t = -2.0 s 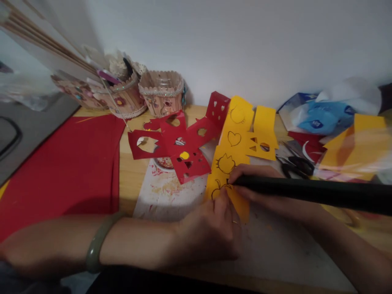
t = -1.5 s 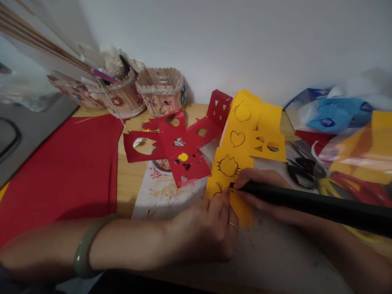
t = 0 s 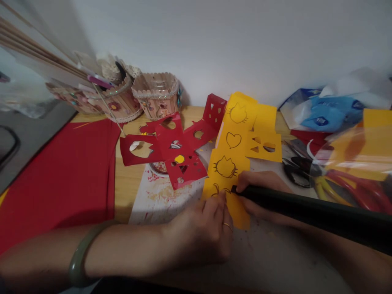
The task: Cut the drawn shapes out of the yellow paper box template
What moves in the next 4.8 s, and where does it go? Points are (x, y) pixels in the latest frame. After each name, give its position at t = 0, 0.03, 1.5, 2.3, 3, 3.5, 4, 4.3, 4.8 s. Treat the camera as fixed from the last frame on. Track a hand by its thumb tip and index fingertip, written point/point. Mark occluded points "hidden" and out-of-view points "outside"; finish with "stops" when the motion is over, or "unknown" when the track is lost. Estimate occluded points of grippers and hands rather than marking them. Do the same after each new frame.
yellow paper box template with drawn shapes: (231, 152) (231, 152) (228, 154) (214, 152) (214, 153) (214, 155) (213, 153) (211, 152) (216, 149)
red paper box template with cut-outs: (178, 147) (178, 147) (177, 153) (167, 148) (167, 148) (167, 148) (167, 148) (167, 148) (144, 152)
black craft knife: (309, 212) (310, 212) (339, 224) (327, 230) (301, 230) (304, 231) (323, 249) (339, 258) (338, 241)
left hand: (227, 216)/(227, 203) (227, 216)/(227, 203) (190, 117)/(200, 60) (217, 207)/(225, 200) (218, 208)/(225, 197) (218, 208)/(226, 199) (208, 120)/(211, 125) (207, 114)/(209, 103) (200, 81)/(224, 70)
right hand: (245, 198)/(246, 197) (245, 198)/(245, 197) (240, 207)/(239, 204) (240, 201)/(241, 200) (243, 202)/(245, 200) (244, 203)/(245, 200) (241, 204)/(244, 204) (242, 207)/(246, 207) (243, 204)/(242, 202)

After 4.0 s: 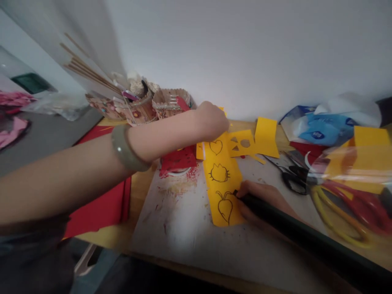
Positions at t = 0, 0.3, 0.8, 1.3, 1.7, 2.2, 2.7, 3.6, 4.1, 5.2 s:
yellow paper box template with drawn shapes: (217, 158) (216, 158) (219, 155) (195, 173) (199, 170) (199, 170) (199, 170) (199, 170) (200, 177) (194, 195)
red paper box template with cut-outs: (176, 155) (176, 155) (163, 151) (147, 197) (135, 201) (138, 197) (224, 89) (225, 113) stops
black craft knife: (309, 243) (322, 250) (323, 237) (320, 227) (310, 223) (315, 231) (310, 230) (314, 233) (317, 212) (296, 218)
left hand: (213, 130)/(216, 133) (213, 125)/(215, 115) (209, 99)/(228, 91) (151, 129)/(164, 122) (113, 126)/(124, 116) (126, 153)/(124, 145) (209, 51)/(201, 59) (216, 121)/(222, 119) (209, 174)/(219, 165) (224, 194)/(232, 194)
right hand: (240, 204)/(242, 203) (241, 206)/(244, 205) (242, 204)/(241, 201) (239, 198)/(238, 195) (239, 193)/(241, 190) (239, 193)/(243, 192) (243, 197)/(245, 193) (242, 196)/(243, 194) (246, 192)/(241, 188) (246, 191)/(244, 190)

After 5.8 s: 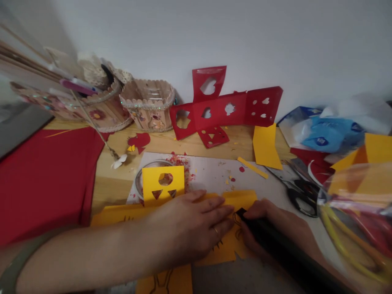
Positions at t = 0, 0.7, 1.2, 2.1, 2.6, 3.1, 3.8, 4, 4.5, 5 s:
black craft knife: (285, 257) (277, 254) (270, 257) hidden hidden (330, 241) (327, 231) (319, 241) (291, 247) (264, 243)
left hand: (220, 233)/(232, 222) (218, 232)/(232, 220) (219, 231)/(231, 217) (221, 230)/(232, 219) (223, 232)/(234, 219) (220, 232)/(230, 216) (218, 232)/(228, 211) (218, 229)/(229, 211) (216, 229)/(227, 211) (214, 228)/(226, 210)
right hand: (247, 221)/(248, 221) (245, 222)/(247, 224) (248, 222)/(252, 245) unknown

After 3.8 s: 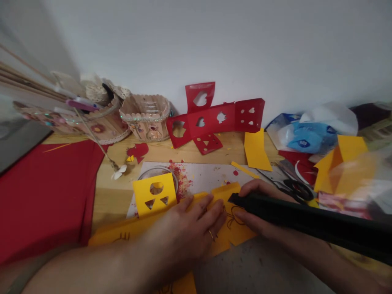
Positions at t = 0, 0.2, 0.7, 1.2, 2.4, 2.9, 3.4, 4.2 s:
black craft knife: (309, 224) (304, 234) (283, 243) (260, 242) hidden hidden (273, 251) (306, 270)
left hand: (217, 235)/(226, 215) (217, 232)/(226, 214) (215, 233)/(225, 214) (213, 232)/(223, 214) (211, 226)/(224, 211) (209, 229)/(222, 213) (210, 230)/(223, 212) (219, 254)/(221, 210)
right hand: (239, 207)/(243, 201) (241, 207)/(241, 204) (239, 214)/(240, 209) (236, 219)/(238, 219) unknown

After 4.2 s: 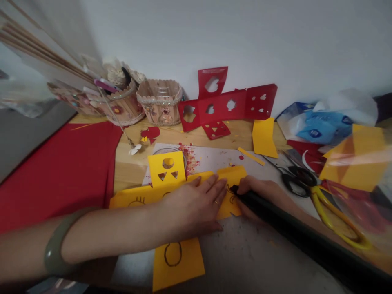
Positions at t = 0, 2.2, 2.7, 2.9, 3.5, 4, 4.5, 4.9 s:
yellow paper box template with drawn shapes: (181, 207) (194, 163) (195, 163) (195, 163) (195, 163) (214, 157) (229, 140) (225, 147)
black craft knife: (300, 237) hidden hidden hidden (276, 238) (312, 217) (312, 223) (304, 216)
left hand: (222, 223)/(226, 189) (213, 202)/(224, 188) (213, 202)/(224, 188) (214, 202)/(223, 188) (215, 202)/(224, 188) (215, 202)/(227, 197) (211, 169)/(228, 176) (207, 201)/(214, 194)

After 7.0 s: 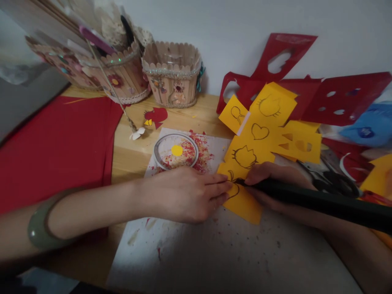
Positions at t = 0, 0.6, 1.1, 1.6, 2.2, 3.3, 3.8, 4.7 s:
yellow paper box template with drawn shapes: (254, 142) (255, 143) (255, 142) (255, 143) (256, 143) (234, 137) stops
black craft knife: (312, 201) (314, 204) (313, 206) (312, 210) (322, 216) (352, 231) (356, 237) (340, 253)
left hand: (218, 198)/(229, 195) (217, 198)/(229, 196) (215, 197)/(229, 196) (215, 198)/(229, 196) (216, 197)/(229, 196) (235, 212)/(235, 200) (235, 211)/(235, 201) (220, 203)/(223, 198)
right hand: (246, 187)/(247, 185) (249, 190)/(250, 189) (250, 191)/(254, 190) (249, 190)/(255, 189) (249, 191)/(254, 189) (256, 194)/(257, 194) (258, 194)/(262, 195) (254, 199)/(252, 197)

